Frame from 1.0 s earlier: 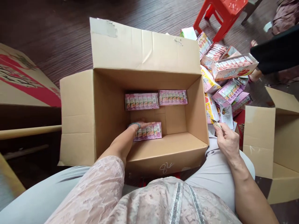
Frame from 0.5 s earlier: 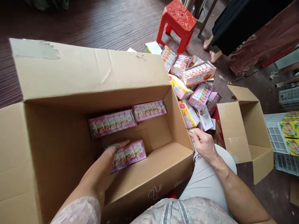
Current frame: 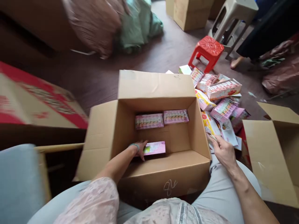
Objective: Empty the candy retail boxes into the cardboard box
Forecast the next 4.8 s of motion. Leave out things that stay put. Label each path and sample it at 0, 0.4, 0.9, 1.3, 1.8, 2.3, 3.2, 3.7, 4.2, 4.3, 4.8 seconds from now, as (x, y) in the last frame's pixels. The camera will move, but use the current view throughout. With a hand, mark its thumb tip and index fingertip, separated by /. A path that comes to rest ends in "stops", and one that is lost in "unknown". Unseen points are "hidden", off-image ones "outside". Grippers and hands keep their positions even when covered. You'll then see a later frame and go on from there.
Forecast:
pink candy retail box: (152, 149) (156, 140) (179, 149) (190, 144) (192, 145) (174, 142) (224, 105) stops
pink candy retail box: (149, 121) (149, 121) (149, 121) (149, 121) (149, 121) (149, 121) hidden hidden (149, 135) (149, 134) (164, 133)
small cutting blade: (211, 138) (219, 136) hidden hidden hidden (247, 152) (208, 125) (201, 126) (203, 127) (205, 128) hidden
left hand: (145, 161)/(148, 143) (153, 147)/(152, 139) (171, 188)/(172, 165) (171, 188)/(167, 174) (167, 191)/(167, 175) (166, 174)/(156, 157) unknown
right hand: (211, 138)/(208, 140) (220, 136)/(215, 136) (195, 163)/(194, 164) (184, 190)/(182, 183) (193, 186)/(191, 180) (251, 158)/(247, 157) (211, 129)/(206, 127) (199, 126)/(199, 128) (200, 128)/(202, 131) (202, 128)/(203, 130) (228, 144)/(219, 140)

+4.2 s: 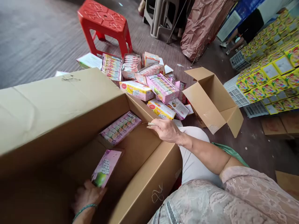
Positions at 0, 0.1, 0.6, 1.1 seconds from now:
pink candy retail box: (106, 169) (104, 169) (120, 157) (151, 150)
left hand: (106, 181)/(97, 186) (102, 183)/(90, 189) (132, 213)/(108, 205) (155, 202)/(132, 214)
right hand: (147, 128)/(151, 128) (149, 127)/(152, 127) (175, 128)/(168, 128) (162, 208)/(160, 196)

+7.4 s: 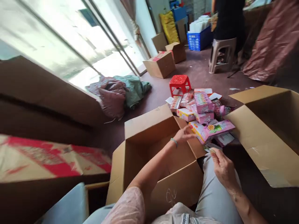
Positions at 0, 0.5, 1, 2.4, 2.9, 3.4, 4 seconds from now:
large cardboard box marked 84: (156, 159) (144, 147) (114, 133) (118, 143) stops
small cutting blade: (208, 150) (213, 152) (204, 147) (189, 194) hidden hidden hidden
right hand: (212, 154)/(209, 151) (211, 156)/(211, 151) (203, 151)/(203, 145) (185, 196)/(182, 202) (212, 210)/(206, 216) outside (202, 208)/(201, 213)

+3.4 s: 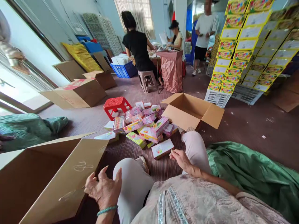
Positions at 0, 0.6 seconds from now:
left hand: (118, 166)/(106, 167) (115, 175)/(108, 176)
right hand: (170, 150)/(169, 157) (154, 156)/(158, 164)

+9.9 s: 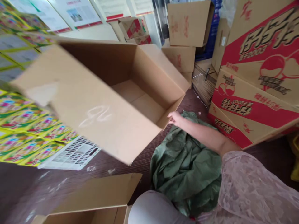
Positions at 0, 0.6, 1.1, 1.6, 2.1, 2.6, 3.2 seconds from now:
large cardboard box marked 84: (114, 96) (183, 93) hidden hidden hidden hidden hidden
smaller open cardboard box: (86, 210) (86, 210) outside outside outside outside outside

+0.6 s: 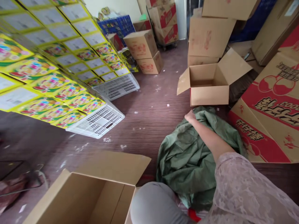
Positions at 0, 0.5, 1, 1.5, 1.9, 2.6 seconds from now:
smaller open cardboard box: (93, 198) outside outside (90, 222) outside outside

